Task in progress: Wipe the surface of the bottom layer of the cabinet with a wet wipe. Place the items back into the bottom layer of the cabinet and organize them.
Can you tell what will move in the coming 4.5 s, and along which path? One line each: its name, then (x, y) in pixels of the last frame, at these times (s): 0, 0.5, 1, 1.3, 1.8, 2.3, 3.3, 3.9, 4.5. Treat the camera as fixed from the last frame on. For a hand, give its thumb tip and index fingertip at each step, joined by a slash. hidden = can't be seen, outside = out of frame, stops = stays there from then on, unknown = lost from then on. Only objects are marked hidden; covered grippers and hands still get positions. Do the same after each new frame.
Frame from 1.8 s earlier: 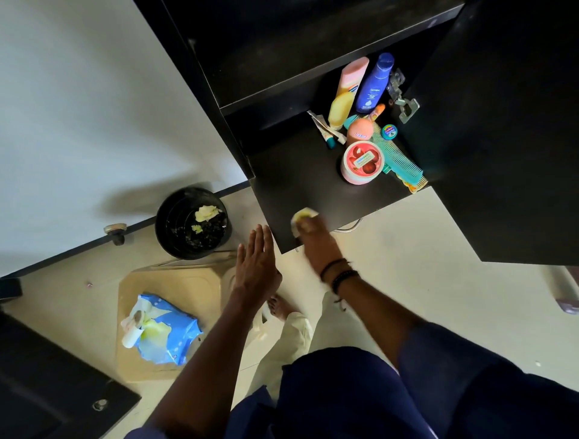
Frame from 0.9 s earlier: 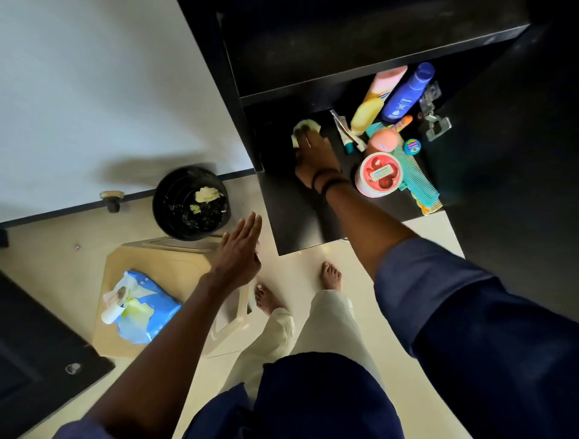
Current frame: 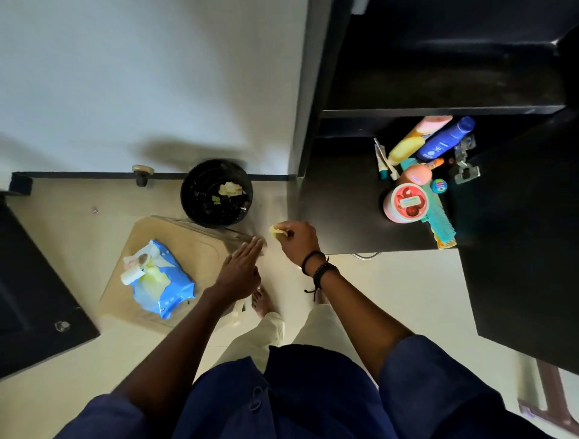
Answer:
yellow wet wipe: (278, 231) (234, 182) (223, 199) (223, 199) (223, 199) (223, 199) (223, 199) hidden hidden
pink Vaseline lotion bottle: (429, 127) (429, 127) (429, 127) (429, 127) (429, 127) (436, 129) (404, 175) (500, 1) hidden
blue Nivea lotion bottle: (445, 139) (445, 139) (445, 139) (445, 139) (445, 139) (444, 144) (415, 182) (499, 62) hidden
left hand: (251, 269)/(257, 236) (203, 261)/(201, 232) (206, 256)/(207, 242) (246, 245)/(253, 248) (362, 191)/(365, 201) (453, 132)/(437, 124) (411, 175)/(416, 162) unknown
right hand: (274, 230)/(272, 226) (214, 181)/(214, 179) (244, 228)/(247, 221) (285, 226)/(290, 217) (421, 183)/(424, 177) (476, 141)/(480, 132) (436, 179)/(444, 154) outside unknown

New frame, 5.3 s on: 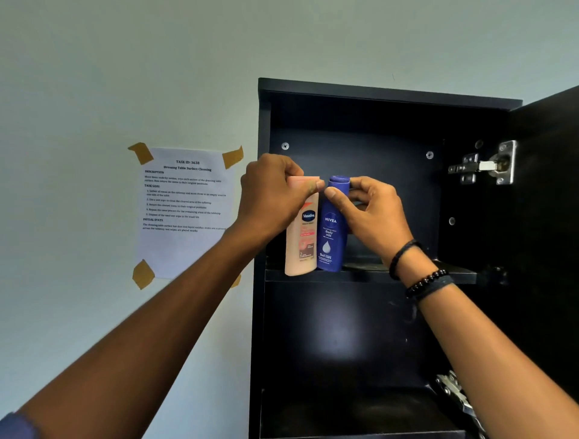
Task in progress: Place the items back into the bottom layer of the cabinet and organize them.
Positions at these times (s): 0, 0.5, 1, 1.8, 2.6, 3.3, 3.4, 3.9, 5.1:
pink Vaseline lotion bottle: (302, 226) (300, 218) (296, 191) (284, 221) (275, 214) (274, 215) (274, 215) (273, 217) hidden
blue Nivea lotion bottle: (333, 224) (329, 225) (310, 224) (301, 223) (294, 223) (292, 221) (292, 221) (291, 220) hidden
left hand: (323, 173)/(303, 176) (305, 196)/(292, 177) (308, 221)/(290, 184) (285, 222)/(249, 174) (279, 224)/(253, 184) (281, 225)/(255, 185) (283, 225)/(256, 183) (284, 237)/(255, 193) outside
right hand: (328, 190)/(335, 185) (326, 227)/(334, 212) (314, 247)/(314, 217) (312, 242)/(312, 218) (281, 244)/(295, 219) (281, 238)/(301, 222) (281, 238)/(303, 222) (284, 236)/(308, 224) outside

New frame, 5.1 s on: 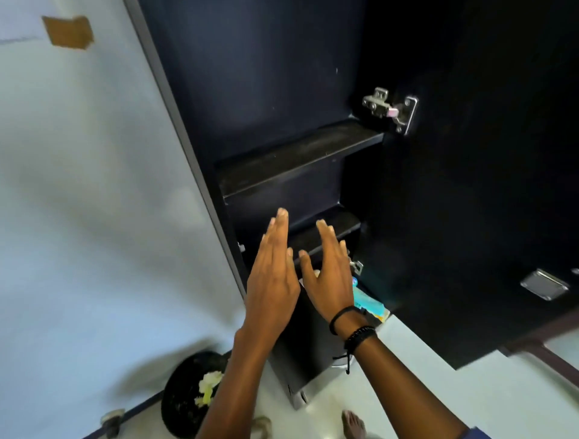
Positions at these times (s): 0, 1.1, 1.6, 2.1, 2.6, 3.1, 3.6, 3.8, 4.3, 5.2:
round jar with red lid: hidden (337, 301) (329, 291) (294, 252) (252, 246) stops
yellow tube with white cap: hidden (322, 275) (322, 275) (322, 275) (322, 275) (322, 275) (322, 275) (322, 275) (319, 278) (305, 268)
rounded peach bottle: hidden (333, 283) (333, 283) (333, 283) (333, 283) (333, 283) (333, 283) (333, 283) (332, 281) (322, 265)
left hand: (290, 252)/(284, 215) (325, 315)/(317, 299) (306, 298)/(307, 289) (258, 273)/(257, 280) (257, 284)/(256, 290) (278, 287)/(276, 294) (318, 294)/(316, 291) (324, 290)/(318, 281) (323, 292)/(315, 280) (309, 264)/(302, 257)
right hand: (305, 256)/(320, 227) (335, 316)/(343, 288) (320, 304)/(330, 276) (285, 273)/(298, 238) (249, 266)/(256, 233) (269, 260)/(279, 226) (338, 278)/(346, 267) (339, 283)/(343, 271) (333, 281)/(335, 283) (324, 263)/(322, 251)

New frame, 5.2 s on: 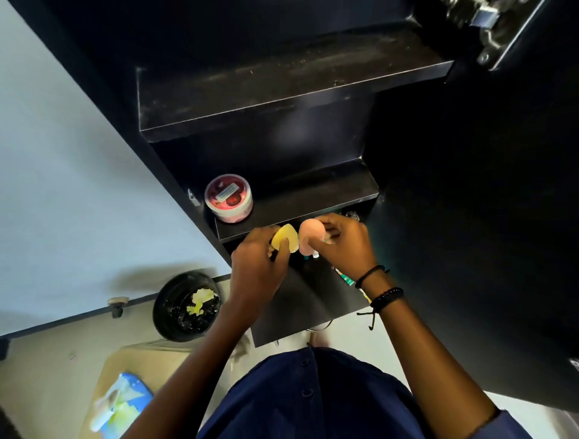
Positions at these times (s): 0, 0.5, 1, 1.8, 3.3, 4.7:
yellow tube with white cap: (285, 238) (270, 189) (262, 175) (265, 186) (260, 183) (260, 183)
rounded peach bottle: (311, 235) (295, 189) (277, 175) (279, 180) stops
teal comb: (347, 278) (347, 278) (347, 278) (347, 278) (343, 257) (344, 250)
left hand: (285, 238)/(281, 226) (275, 179)/(269, 172) (262, 169)/(257, 178) (278, 194)/(266, 173) (310, 289)/(307, 271) (308, 292)/(306, 273)
right hand: (308, 237)/(311, 222) (295, 188)/(297, 174) (276, 161)/(279, 171) (284, 191)/(293, 173) (360, 280)/(361, 275) (363, 273)/(361, 271)

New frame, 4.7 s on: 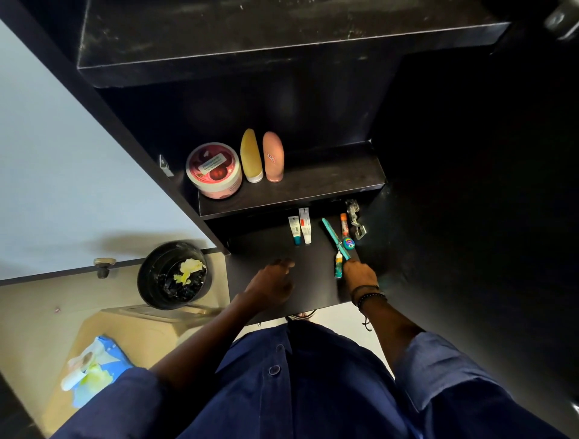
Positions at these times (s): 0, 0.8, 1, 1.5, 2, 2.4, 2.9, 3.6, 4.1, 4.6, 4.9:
teal comb: (337, 241) (342, 248) (339, 254) (312, 258) (320, 248) (301, 252) (305, 259) (281, 228) (282, 129) outside outside
pale yellow comb: hidden (331, 265) (329, 263) (302, 267) (281, 257) (285, 259) (279, 257) (296, 245) (308, 160) (321, 5) outside
left hand: (293, 280)/(294, 260) (294, 283)/(293, 265) (295, 284)/(293, 271) (294, 261)/(294, 263) (273, 248)/(274, 246) (278, 258)/(281, 252) (277, 256)/(271, 252) (233, 234)/(228, 226) (183, 161)/(163, 120) outside outside
right hand: (355, 266)/(353, 263) (339, 275)/(345, 267) (338, 272)/(335, 272) (316, 283)/(310, 270) (330, 267)/(329, 250) (325, 274)/(317, 264) (307, 279)/(312, 263) (346, 259)/(355, 248) (423, 157)/(427, 133) outside outside

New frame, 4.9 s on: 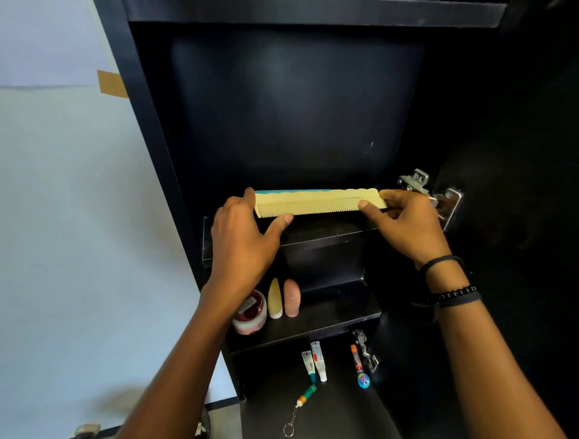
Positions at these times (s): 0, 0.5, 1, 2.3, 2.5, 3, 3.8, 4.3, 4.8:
teal comb: (303, 191) (291, 206) (293, 204) (315, 208) stops
small white tube with red label: (319, 361) (319, 361) (319, 361) (319, 361) (319, 361) (313, 356) (316, 368) (320, 354) (315, 342)
left hand: (287, 210)/(259, 185) (287, 216)/(264, 206) (285, 213)/(261, 188) (322, 403)/(309, 375) (311, 390)/(298, 367) (303, 392)/(288, 378) (309, 396)/(309, 390) (305, 388)/(307, 375) (297, 368)/(296, 350)
right hand: (363, 200)/(368, 195) (354, 204)/(368, 198) (361, 213)/(369, 201) (320, 382)/(326, 375) (311, 366)/(330, 356) (307, 371)/(319, 360) (309, 382)/(305, 379) (318, 367)/(312, 361) (309, 349)/(308, 343)

